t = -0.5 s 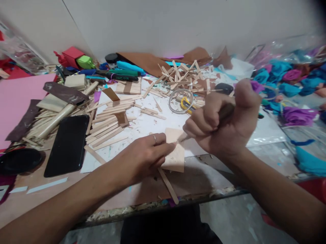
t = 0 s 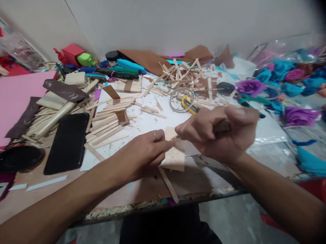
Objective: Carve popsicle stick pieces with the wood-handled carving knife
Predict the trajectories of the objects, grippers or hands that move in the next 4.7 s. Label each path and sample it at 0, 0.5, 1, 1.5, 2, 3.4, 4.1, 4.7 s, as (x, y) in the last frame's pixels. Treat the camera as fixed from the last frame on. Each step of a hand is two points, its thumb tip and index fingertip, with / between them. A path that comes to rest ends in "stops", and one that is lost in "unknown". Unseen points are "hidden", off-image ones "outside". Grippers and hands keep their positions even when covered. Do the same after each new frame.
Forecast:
wood-handled carving knife: (206, 130) (203, 135) (197, 142) (204, 128) (212, 131) (206, 135) (201, 140) (200, 142)
left hand: (161, 150)/(170, 154) (164, 150)/(167, 156) (166, 149)/(169, 156) (166, 149)/(175, 152) (167, 150)/(173, 152) (170, 167)/(177, 159) (170, 171)/(179, 159) (169, 168)/(179, 159)
right hand: (232, 96)/(221, 140) (214, 117)/(221, 143) (205, 134)/(221, 147) (227, 89)/(220, 126) (241, 97)/(227, 133) (223, 110)/(224, 137) (210, 129)/(222, 145) (205, 130)/(224, 148)

